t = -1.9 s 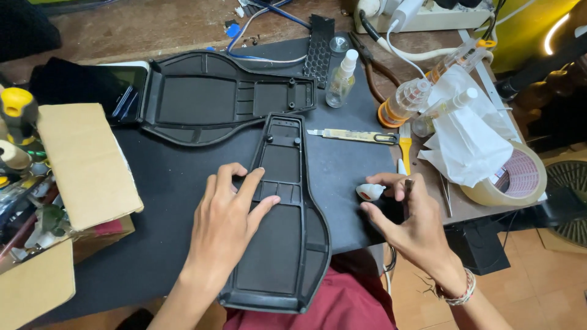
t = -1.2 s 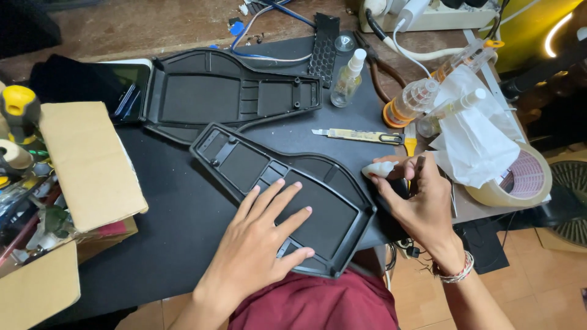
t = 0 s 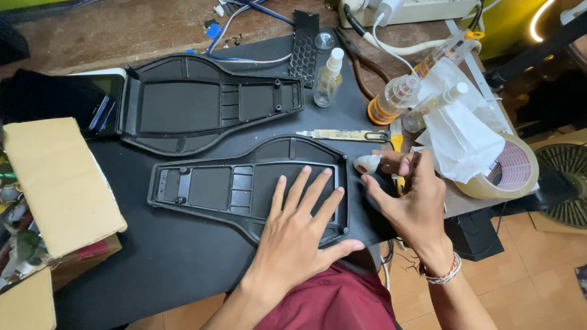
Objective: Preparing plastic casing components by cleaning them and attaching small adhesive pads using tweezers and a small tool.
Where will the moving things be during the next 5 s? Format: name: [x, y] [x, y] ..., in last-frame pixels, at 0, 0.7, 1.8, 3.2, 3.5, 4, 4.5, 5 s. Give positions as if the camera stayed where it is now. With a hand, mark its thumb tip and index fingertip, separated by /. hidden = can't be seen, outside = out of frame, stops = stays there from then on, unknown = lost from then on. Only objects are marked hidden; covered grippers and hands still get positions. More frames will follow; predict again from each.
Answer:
small white glue bottle: [367, 163] [367, 163] [367, 163] [367, 163] [367, 163] [370, 165] [386, 132] [395, 135]
cream-handled utility knife: [346, 135] [346, 135] [343, 133] [386, 136] [422, 134] [384, 149] [392, 161] [392, 161]
metal tweezers: [412, 171] [421, 171] [402, 175] [390, 180] stops
small white glue cap: [387, 148] [387, 148] [387, 148] [387, 148] [387, 148] [387, 148] [393, 150] [430, 147]
left hand: [360, 245]/[338, 191] [356, 199]/[331, 159] [348, 205]/[333, 168] [328, 217]/[316, 176] [346, 205]/[344, 165] [375, 176]/[381, 158] [389, 140]/[396, 124] [394, 143]/[402, 128]
right hand: [366, 178]/[406, 178] [423, 160]/[403, 160] [383, 126]/[377, 131] [397, 153]/[405, 132] [432, 159]/[438, 149] [419, 169]/[398, 155] [397, 154]/[396, 148] [434, 158]/[430, 149]

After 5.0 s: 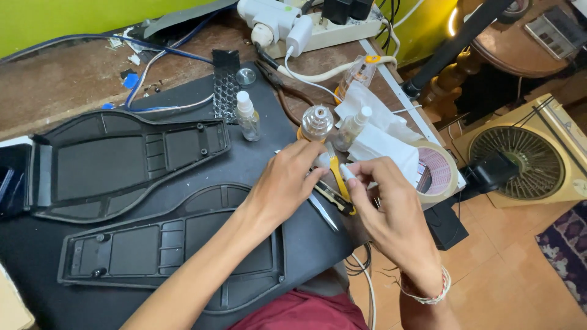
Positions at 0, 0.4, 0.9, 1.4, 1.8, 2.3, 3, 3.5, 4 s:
small white glue cap: [347, 172] [338, 145] [333, 149] [331, 158] [332, 153] stops
left hand: [322, 169]/[326, 153] [329, 169]/[332, 157] [327, 165]/[329, 153] [323, 166]/[327, 159] [318, 167]/[321, 161] [316, 174]/[321, 160] [253, 291]/[237, 277] [270, 303]/[248, 282] [263, 293]/[247, 279]
right hand: [353, 182]/[350, 173] [339, 151]/[342, 143] [334, 155]/[336, 148] [343, 155]/[335, 152] [328, 158]/[332, 147] [323, 165]/[335, 144] [298, 217]/[289, 219] [292, 222]/[282, 228] [294, 224]/[279, 231]

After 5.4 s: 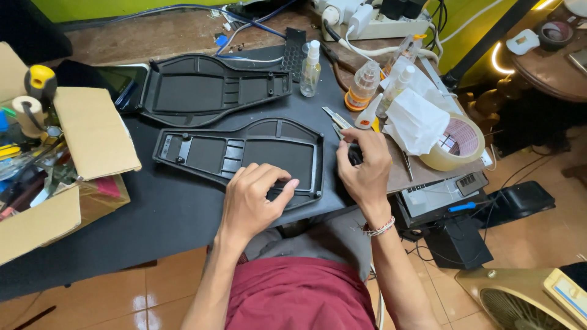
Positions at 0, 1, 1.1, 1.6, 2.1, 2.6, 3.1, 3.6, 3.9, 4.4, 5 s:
black plastic casing panel: [243, 159] [243, 159] [243, 160] [245, 164] [274, 135] [255, 135] [266, 141] [275, 144] [284, 153] stops
left hand: [297, 181]/[289, 181] [313, 212]/[296, 183] [307, 211]/[299, 186] [278, 190]/[302, 193] [264, 178]/[205, 158] [200, 156]/[234, 126] [244, 183]/[261, 153] [217, 156]/[248, 138] [207, 159]/[258, 147] [201, 154]/[253, 138] [235, 149]/[276, 135]
right hand: [345, 142]/[342, 134] [352, 141]/[349, 131] [343, 142]/[340, 132] [342, 156]/[338, 165] [339, 167]/[329, 173] [313, 180]/[309, 193] [336, 186]/[339, 202] [365, 137]/[359, 133] [350, 139]/[345, 147] [349, 139]/[344, 144] [364, 138]/[360, 135]

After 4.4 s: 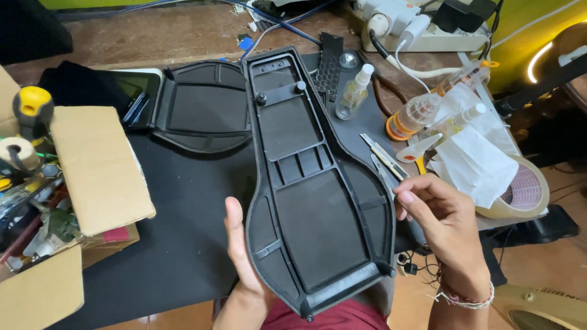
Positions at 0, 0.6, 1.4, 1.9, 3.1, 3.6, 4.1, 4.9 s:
black plastic casing panel: [312, 188] [321, 185] [298, 179] [294, 146] outside outside outside outside
cream-handled utility knife: [385, 159] [390, 161] [406, 168] [388, 175] [485, 26] [453, 26] [439, 27] [426, 52]
left hand: [228, 202]/[291, 184] [266, 193]/[315, 177] [236, 179]/[272, 162] [197, 148]/[269, 123] outside unknown
right hand: [405, 192]/[396, 195] [418, 186]/[412, 182] [427, 195]/[417, 180] [409, 196]/[400, 169] [433, 31]/[442, 14] [394, 9]/outside [390, 18]/[398, 5] outside

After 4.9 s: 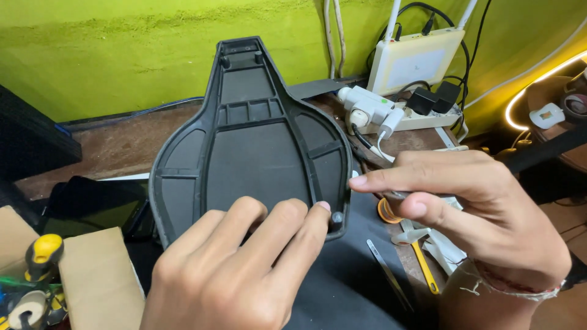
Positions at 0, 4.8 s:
black plastic casing panel: [252, 151] [268, 128]
left hand: [314, 209]/[312, 218] [337, 217]/[314, 233]

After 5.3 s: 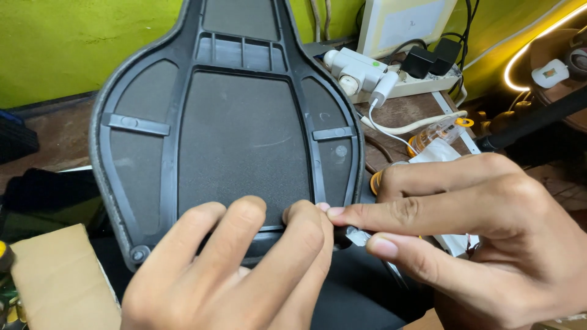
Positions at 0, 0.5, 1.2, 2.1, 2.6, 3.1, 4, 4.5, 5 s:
black plastic casing panel: [234, 110] [259, 122] [256, 127] [235, 121] [228, 112] [228, 104] [266, 114] [235, 109] [222, 107]
cream-handled utility knife: hidden hidden [380, 278] [365, 265] [359, 257] [354, 250] [383, 258] hidden hidden
left hand: [314, 208]/[299, 231] [313, 229]/[309, 242] [311, 248]/[309, 256] [318, 233]/[299, 247] [324, 222]/[297, 246] [314, 215]/[294, 241] [331, 236]/[320, 236] [329, 208]/[306, 231] [322, 209]/[303, 225]

